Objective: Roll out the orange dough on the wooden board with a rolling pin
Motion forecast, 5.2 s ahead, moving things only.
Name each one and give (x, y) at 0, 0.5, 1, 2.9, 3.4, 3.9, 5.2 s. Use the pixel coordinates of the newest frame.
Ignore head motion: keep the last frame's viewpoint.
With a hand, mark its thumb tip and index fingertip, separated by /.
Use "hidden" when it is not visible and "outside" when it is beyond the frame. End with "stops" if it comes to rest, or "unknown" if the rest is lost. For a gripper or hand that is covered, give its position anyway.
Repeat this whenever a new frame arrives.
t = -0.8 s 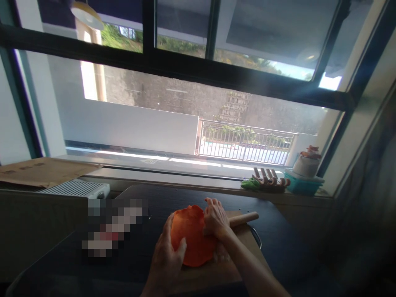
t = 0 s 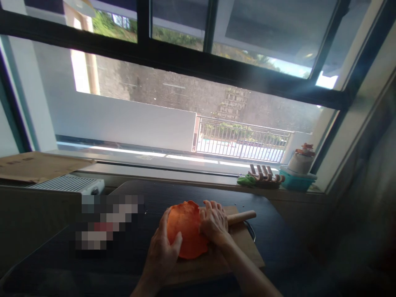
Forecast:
wooden rolling pin: (229, 220) (225, 214) (222, 211) (229, 220) (221, 214) (224, 217) (229, 221)
right hand: (203, 208)/(203, 202) (200, 200)/(201, 198) (198, 196)/(199, 195) (210, 208)/(207, 211) (195, 198)/(197, 189) (194, 205)/(194, 200) (198, 216)/(197, 213)

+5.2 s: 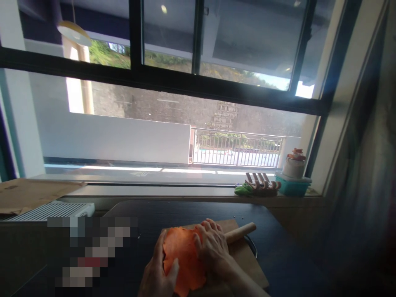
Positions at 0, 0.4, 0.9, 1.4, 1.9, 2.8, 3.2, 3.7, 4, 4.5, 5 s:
wooden rolling pin: (229, 238) (222, 229) (220, 228) (226, 234) (226, 236) (228, 225) (234, 243) (233, 240) (228, 233) (233, 239) (233, 238)
right hand: (195, 235)/(195, 232) (190, 218)/(191, 220) (189, 213)/(191, 216) (195, 229)/(195, 231) (195, 230)/(195, 227) (213, 211)/(209, 217) (209, 232)/(207, 238) (204, 235)/(203, 228) (200, 220)/(199, 218) (206, 235)/(204, 226) (204, 234)/(202, 227)

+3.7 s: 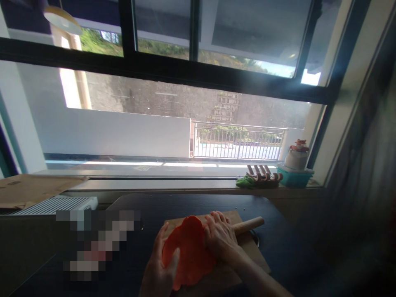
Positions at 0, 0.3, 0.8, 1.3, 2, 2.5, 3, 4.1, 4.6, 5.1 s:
flat orange dough: (189, 251) (191, 250) (189, 250) (189, 250) (190, 249) (190, 249) (192, 243) (185, 234) (188, 239) (186, 239)
wooden rolling pin: (235, 229) (230, 223) (235, 229) (234, 228) (229, 221) (228, 219) (228, 217) (235, 228) (231, 223) (225, 217)
left hand: (176, 245)/(166, 225) (175, 245)/(167, 225) (176, 245)/(168, 225) (176, 246)/(167, 225) (174, 246)/(166, 226) (176, 244)/(164, 224) (177, 244)/(172, 221) (170, 235)/(157, 222) (180, 241)/(167, 220) (175, 239)/(162, 222)
right hand: (206, 225)/(205, 218) (202, 211)/(201, 209) (208, 225)/(206, 217) (206, 224)/(204, 218) (202, 214)/(201, 214) (200, 210)/(200, 210) (210, 206)/(209, 212) (208, 219)/(207, 216) (201, 212)/(203, 209) (198, 204)/(201, 203)

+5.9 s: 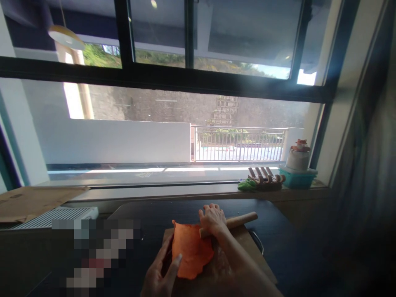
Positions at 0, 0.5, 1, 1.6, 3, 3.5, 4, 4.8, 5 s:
flat orange dough: (192, 249) (193, 249) (191, 247) (189, 251) (186, 259) (186, 259) (186, 257) (189, 258) (190, 258)
wooden rolling pin: (229, 224) (228, 224) (235, 233) (231, 224) (234, 237) (226, 229) (224, 226) (221, 224) (224, 227)
left hand: (179, 252)/(175, 234) (186, 257)/(175, 230) (185, 258)/(184, 236) (180, 258)/(173, 233) (174, 253)/(162, 235) (174, 254)/(166, 234) (174, 255)/(166, 235) unknown
right hand: (201, 211)/(203, 212) (200, 211)/(203, 212) (207, 227)/(206, 228) (208, 213)/(209, 217) (206, 234)/(202, 229) (196, 223)/(196, 224) (191, 218)/(194, 213) (192, 210)/(191, 214) (205, 215)/(204, 221)

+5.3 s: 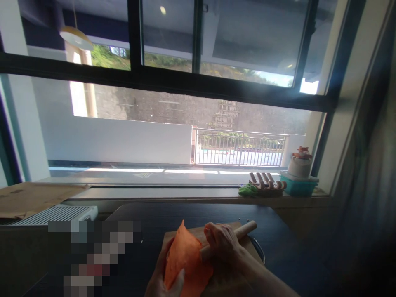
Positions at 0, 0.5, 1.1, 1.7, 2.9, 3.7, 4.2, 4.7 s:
wooden rolling pin: (229, 240) (232, 242) (233, 243) (232, 242) (218, 228) (220, 228) (224, 233) (228, 238)
right hand: (208, 229)/(207, 233) (211, 227)/(209, 229) (205, 247)/(202, 232) (203, 245)/(201, 234) (188, 217)/(191, 214) (188, 220)/(191, 213) (196, 228)/(195, 225) (202, 241)/(200, 236)

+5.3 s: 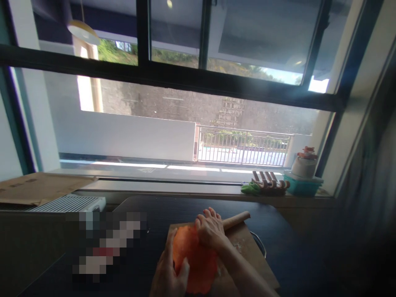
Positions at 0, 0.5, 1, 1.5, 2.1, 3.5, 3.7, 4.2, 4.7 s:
flat orange dough: (195, 258) (194, 257) (195, 255) (195, 256) (195, 256) (197, 248) stops
wooden rolling pin: (225, 225) (221, 222) (230, 231) (220, 215) (241, 234) (245, 243) (245, 245) (246, 249) (242, 236)
left hand: (180, 255)/(173, 230) (178, 254)/(173, 230) (182, 250)/(171, 229) (182, 256)/(174, 231) (179, 246)/(168, 229) (186, 252)/(175, 225) stops
right hand: (197, 220)/(197, 221) (197, 212)/(197, 213) (207, 235)/(208, 224) (199, 215)/(200, 222) (219, 212)/(215, 223) (211, 223)/(211, 214) (211, 225)/(211, 214) (211, 228)/(211, 220) (209, 214)/(210, 212)

